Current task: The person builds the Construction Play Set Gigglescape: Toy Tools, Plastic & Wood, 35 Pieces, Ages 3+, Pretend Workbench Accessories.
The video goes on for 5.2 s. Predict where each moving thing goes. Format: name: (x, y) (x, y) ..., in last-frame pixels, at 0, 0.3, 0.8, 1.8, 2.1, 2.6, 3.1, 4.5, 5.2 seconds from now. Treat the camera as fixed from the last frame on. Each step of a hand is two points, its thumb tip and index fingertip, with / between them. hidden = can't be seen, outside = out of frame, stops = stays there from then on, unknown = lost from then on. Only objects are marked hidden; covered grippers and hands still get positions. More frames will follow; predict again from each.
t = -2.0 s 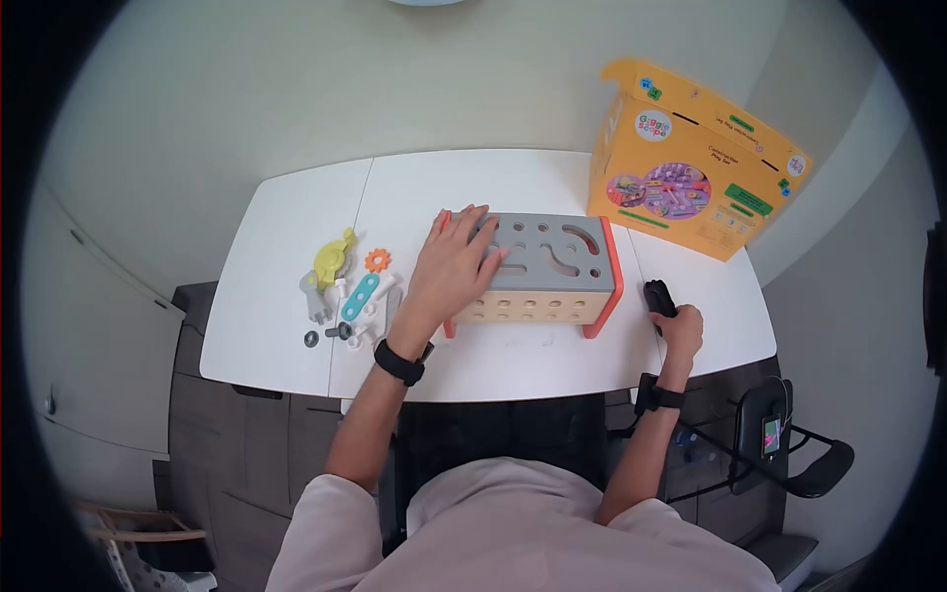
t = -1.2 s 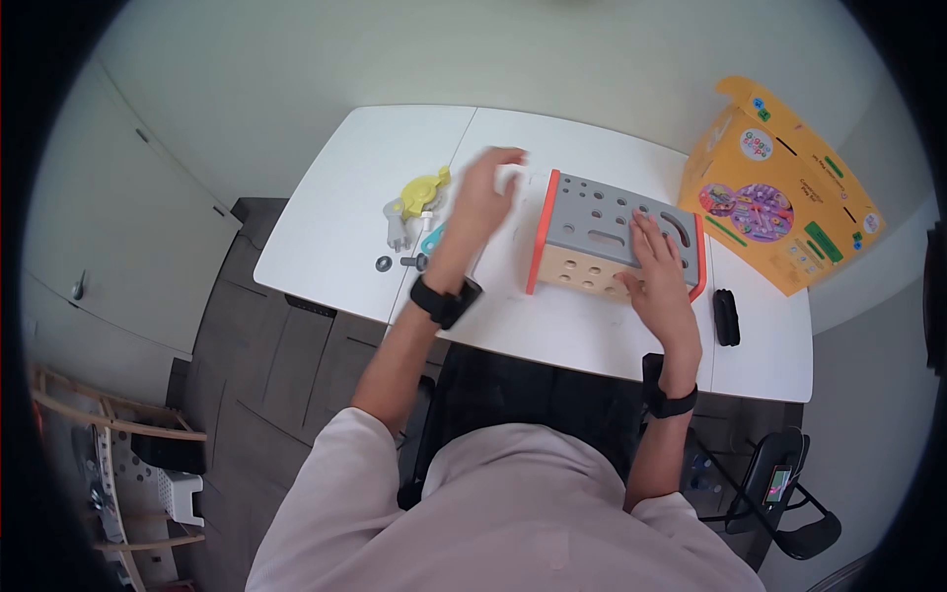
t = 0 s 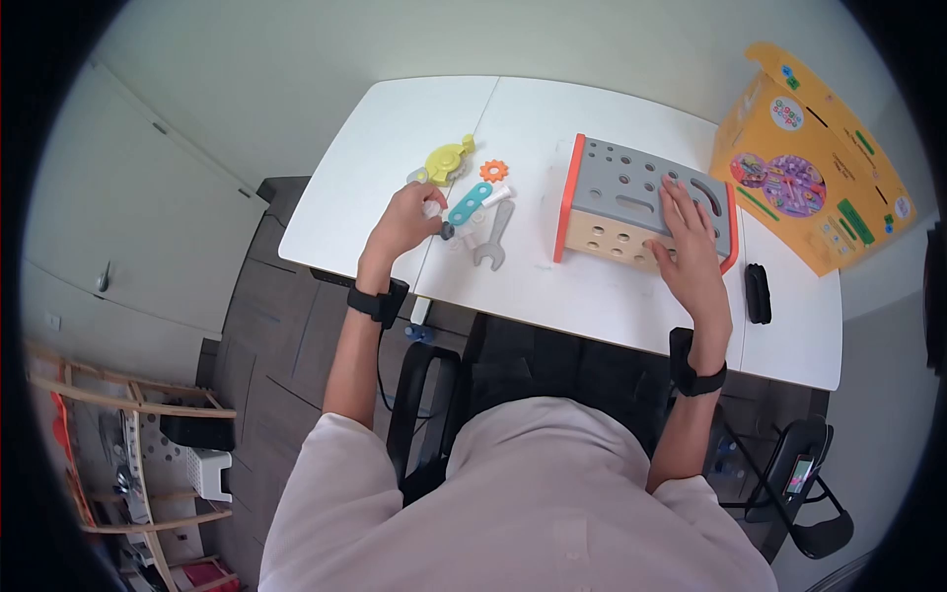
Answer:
wooden toy toolbox workbench: (644, 206) (644, 206) (644, 206) (649, 213) (656, 210) (666, 212) (659, 227) stops
white toy nut: hidden hidden hidden (647, 263) (639, 270) (642, 228) (610, 221) (589, 212) (584, 215)
left hand: (439, 214)/(439, 204) (445, 224)/(448, 221) (479, 216)/(472, 210) (559, 254)/(547, 214) (577, 238)/(570, 208) (592, 199)/(580, 204) (591, 192)/(577, 203) (563, 207)/(561, 202) (563, 212)/(564, 207)
right hand: (660, 238)/(664, 186) (658, 239)/(664, 187) (658, 240)/(667, 188) (635, 253)/(636, 250) (633, 262)/(629, 256) (638, 247)/(630, 216) (613, 227)/(612, 216) (595, 216)/(594, 192) (585, 221)/(585, 195)

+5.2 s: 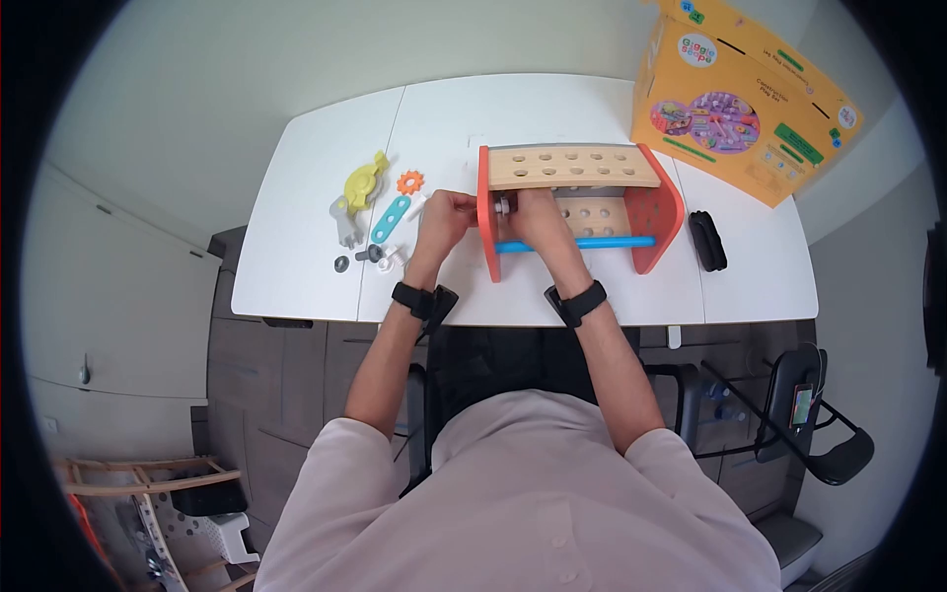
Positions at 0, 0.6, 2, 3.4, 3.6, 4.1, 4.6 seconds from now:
wooden toy toolbox workbench: (577, 201) (577, 200) (574, 203) (567, 197) (551, 182) (564, 193) (565, 194)
left hand: (480, 208)/(481, 203) (481, 208)/(483, 205) (482, 210)/(481, 203) (493, 189)/(473, 151) (480, 183)/(450, 143) (495, 227)/(482, 187) (455, 219)/(447, 184)
right hand: (504, 211)/(499, 185) (510, 212)/(505, 187) (499, 212)/(509, 201) (668, 205)/(674, 178) (645, 195)/(659, 166) (646, 186)/(639, 189) (657, 188)/(646, 200)

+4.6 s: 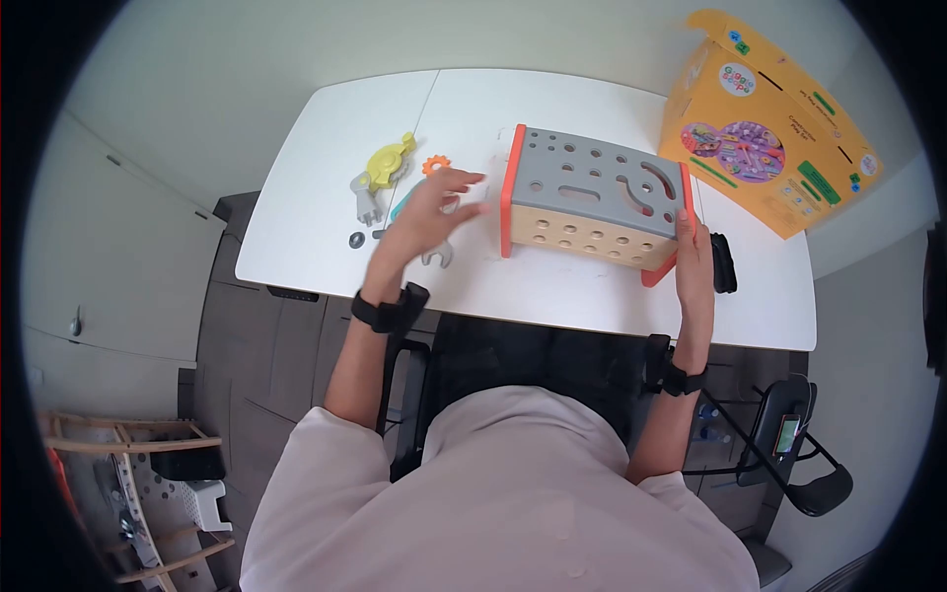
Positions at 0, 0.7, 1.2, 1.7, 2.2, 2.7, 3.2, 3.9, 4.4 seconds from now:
teal three-hole strip: (400, 209) (400, 209) (400, 209) (400, 209) (400, 209) (400, 209) (400, 209) (419, 190) (454, 182)
left hand: (486, 209)/(481, 174) (506, 233)/(517, 195) (516, 243)/(508, 232) (516, 243)/(510, 231) (513, 243)/(507, 233) (513, 244)/(507, 233) (498, 237)/(496, 221) (414, 202)/(404, 187) (461, 202)/(451, 174)

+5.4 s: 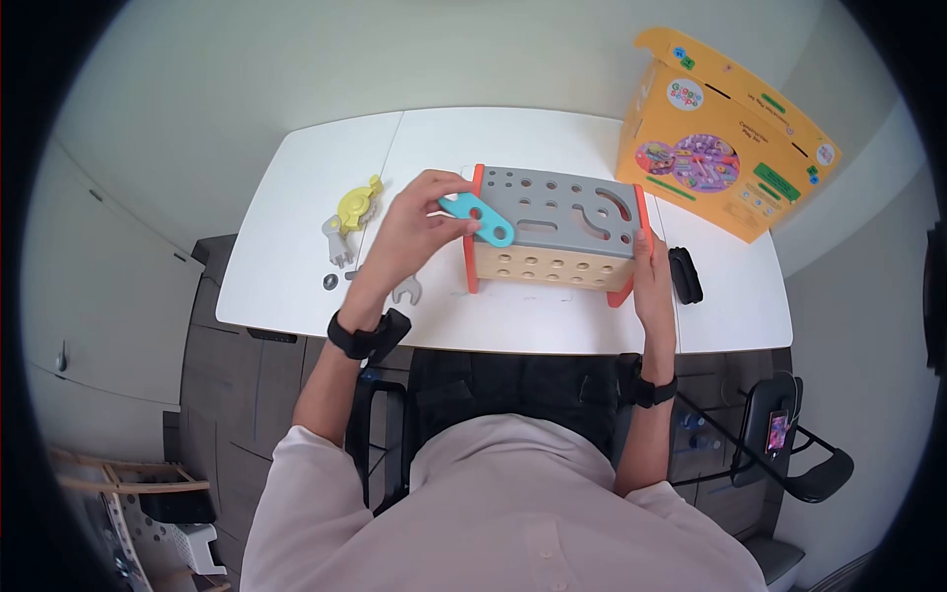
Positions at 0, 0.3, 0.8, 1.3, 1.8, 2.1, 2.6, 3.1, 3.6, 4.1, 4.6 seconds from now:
teal three-hole strip: (476, 218) (451, 207) (367, 242) (379, 242) (388, 242) stops
orange gear: (402, 207) (402, 207) (402, 207) (402, 207) (404, 208) (407, 209) (405, 214) (409, 214) (416, 216) stops
left hand: (472, 221)/(479, 185) (447, 214)/(450, 186) (368, 242)/(361, 233) (382, 254)/(372, 241) (397, 199)/(396, 187) (408, 205)/(404, 203) (402, 209)/(402, 200) (405, 194)/(405, 197) (413, 195)/(410, 199) (416, 204)/(415, 204) (415, 203)/(417, 204)

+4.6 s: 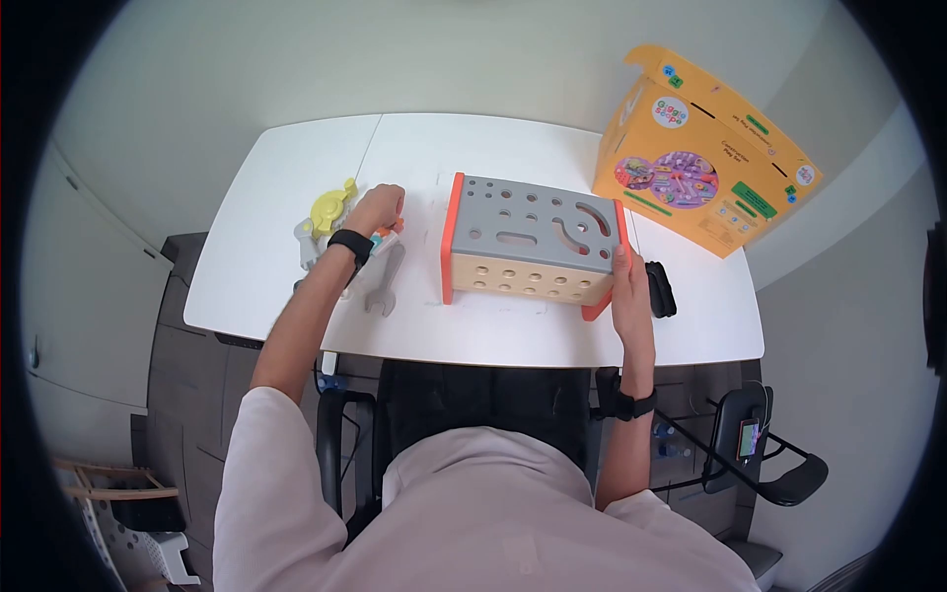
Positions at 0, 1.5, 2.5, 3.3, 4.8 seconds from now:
wooden toy toolbox workbench: (533, 241) (533, 241) (533, 241) (533, 241) (513, 226)
orange gear: (394, 226) (394, 231) (394, 231) (399, 229) (481, 270)
long white toy bolt: (384, 243) (384, 243) (389, 250) hidden (467, 279)
left hand: (391, 208)/(393, 209) (330, 247)/(334, 238) (387, 252)/(393, 237) (389, 224)/(393, 211) (476, 304)/(495, 269)
right hand: (624, 244)/(612, 238) (625, 245)/(615, 237) (620, 244)/(612, 244) (626, 244)/(616, 236) (600, 227)/(593, 227)

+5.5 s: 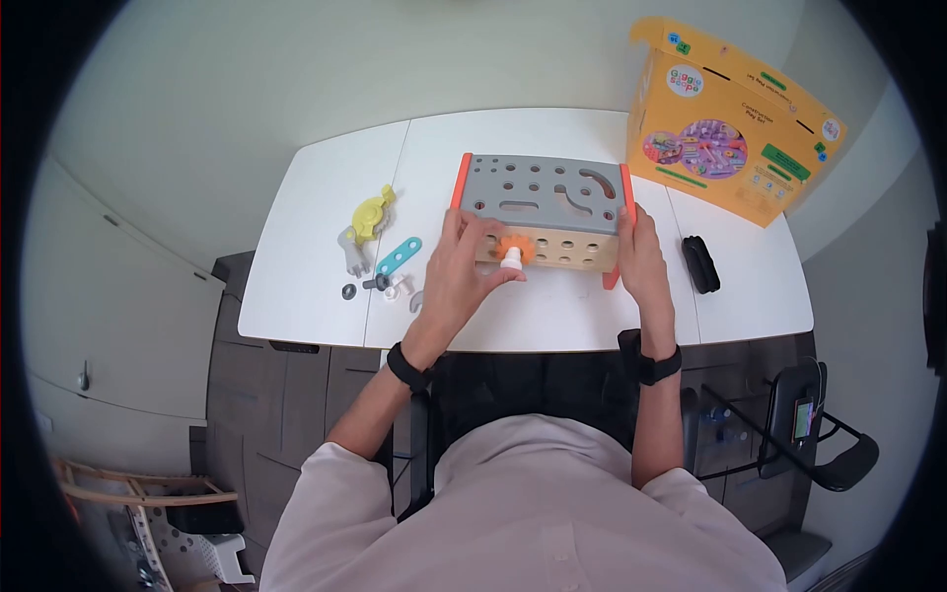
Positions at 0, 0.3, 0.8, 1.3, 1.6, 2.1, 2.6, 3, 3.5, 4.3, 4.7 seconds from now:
dark gray toy bolt: (376, 283) (376, 283) (376, 283) (376, 283) (376, 283) (376, 283) (377, 279) (380, 279) (379, 278) (366, 258) (379, 254)
dark gray toy nut: (349, 292) (349, 292) (349, 292) (349, 292) (349, 292) hidden hidden hidden hidden (356, 258) hidden
left hand: (519, 277)/(504, 229) (517, 269)/(515, 197) (523, 268)/(523, 203) (520, 265)/(528, 202) (511, 258)/(523, 203) (370, 276)/(370, 263) (378, 281)/(374, 272) (380, 283)/(376, 272) (381, 284)/(378, 269) (375, 259)/(366, 248) (391, 256)/(390, 244)

